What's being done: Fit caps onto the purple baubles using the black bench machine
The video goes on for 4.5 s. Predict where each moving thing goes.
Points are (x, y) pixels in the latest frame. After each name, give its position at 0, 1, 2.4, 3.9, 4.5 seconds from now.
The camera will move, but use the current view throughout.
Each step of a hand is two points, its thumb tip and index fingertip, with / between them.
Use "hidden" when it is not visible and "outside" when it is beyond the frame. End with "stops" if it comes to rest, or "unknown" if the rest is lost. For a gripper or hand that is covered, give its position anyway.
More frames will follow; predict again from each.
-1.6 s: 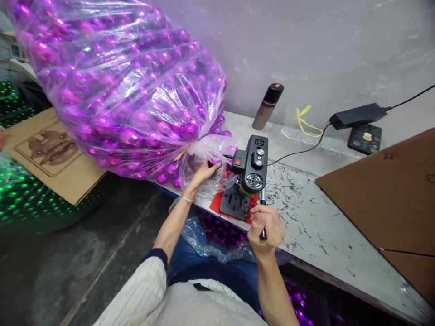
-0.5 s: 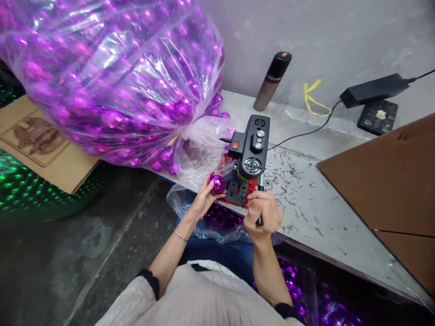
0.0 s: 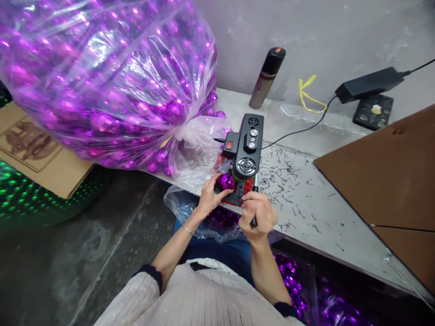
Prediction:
purple bauble: hidden hidden hidden (219, 151) (219, 181)
left hand: (232, 189)/(223, 173) (238, 192)/(232, 174) (237, 192)/(231, 174) (225, 153)/(220, 151) (219, 182)/(216, 172)

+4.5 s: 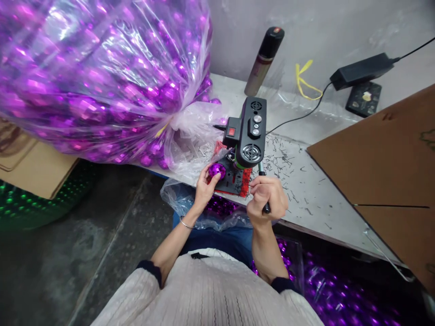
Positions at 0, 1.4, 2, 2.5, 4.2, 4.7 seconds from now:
black machine lever handle: (264, 197) (265, 196) (252, 199) (253, 199) (259, 198) (257, 199)
purple bauble: (217, 172) (230, 172) (231, 172) (232, 172) (221, 217) hidden
left hand: (218, 173)/(213, 164) (234, 181)/(229, 164) (235, 183)/(230, 164) (234, 183)/(230, 163) (225, 207)/(229, 195) unknown
right hand: (257, 186)/(249, 193) (260, 184)/(252, 192) (249, 195)/(240, 197) (249, 197)/(241, 197) (253, 189)/(245, 197) (252, 190)/(244, 197)

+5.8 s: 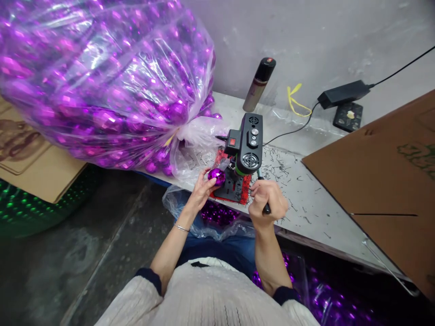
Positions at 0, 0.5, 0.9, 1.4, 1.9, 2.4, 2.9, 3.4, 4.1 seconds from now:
black machine lever handle: (264, 198) (266, 197) (266, 199) (261, 201) (252, 203) (252, 203) (250, 203) (257, 202) (258, 202)
purple bauble: (217, 178) (226, 178) (232, 181) (231, 181) (232, 181) (232, 181) (231, 181) (232, 209) hidden
left hand: (216, 178)/(213, 169) (229, 183)/(222, 171) (234, 190)/(230, 175) (235, 189)/(231, 172) (235, 189)/(231, 173) (234, 189)/(231, 173) (234, 188)/(231, 172) (227, 210)/(231, 195) unknown
right hand: (259, 188)/(250, 196) (259, 186)/(252, 195) (259, 188)/(251, 197) (256, 193)/(248, 200) (249, 201)/(241, 202) (248, 202)/(240, 202) (248, 200)/(240, 203) (251, 194)/(244, 200) (253, 193)/(246, 200)

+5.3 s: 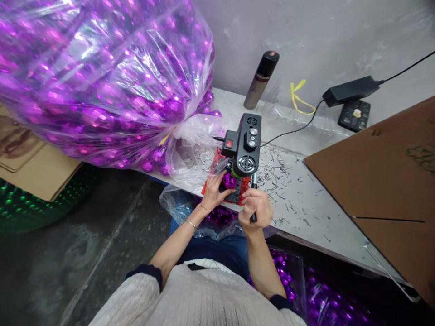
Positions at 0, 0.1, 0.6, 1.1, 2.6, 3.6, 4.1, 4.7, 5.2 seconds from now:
black machine lever handle: (254, 206) (251, 207) (249, 206) (248, 205) (252, 205) (264, 200) (262, 202) (255, 206) (250, 206)
purple bauble: hidden hidden hidden hidden (217, 145) (224, 180) (229, 179) stops
left hand: (234, 190)/(227, 171) (234, 190)/(227, 171) (234, 189)/(227, 172) (234, 188)/(227, 172) (223, 144)/(223, 147) (230, 187)/(221, 171) (234, 188)/(227, 171) stops
right hand: (249, 199)/(241, 203) (248, 201)/(239, 204) (245, 205)/(237, 204) (244, 204)/(236, 204) (249, 198)/(241, 204) (258, 189)/(249, 198) (256, 191)/(247, 199) (249, 198)/(242, 202) (245, 204)/(238, 204)

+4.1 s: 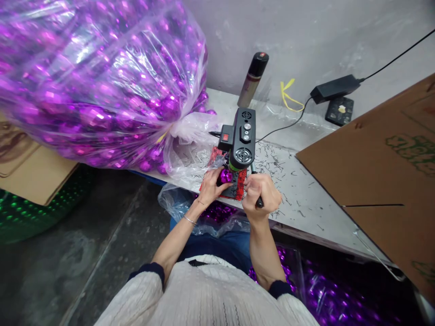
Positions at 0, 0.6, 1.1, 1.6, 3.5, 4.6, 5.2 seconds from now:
black machine lever handle: (258, 192) (251, 197) (246, 198) (245, 198) (249, 196) (253, 196) (253, 197)
right hand: (251, 182)/(244, 191) (246, 190)/(239, 194) (242, 197)/(235, 197) (242, 198)/(235, 198) (245, 188)/(238, 196) stops

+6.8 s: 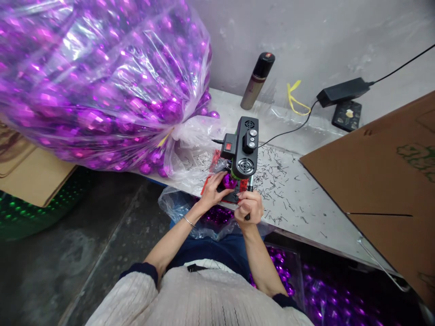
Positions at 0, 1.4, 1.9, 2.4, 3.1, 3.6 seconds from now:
black machine lever handle: (248, 206) (254, 208) (253, 207) (253, 206) (255, 206) (267, 201)
left hand: (233, 191)/(228, 173) (192, 144)/(191, 136) (190, 141)/(188, 134) unknown
right hand: (244, 205)/(236, 205) (248, 199)/(241, 205) (248, 200)/(240, 205) (247, 200)/(239, 205) (249, 198)/(242, 204) (260, 188)/(251, 199)

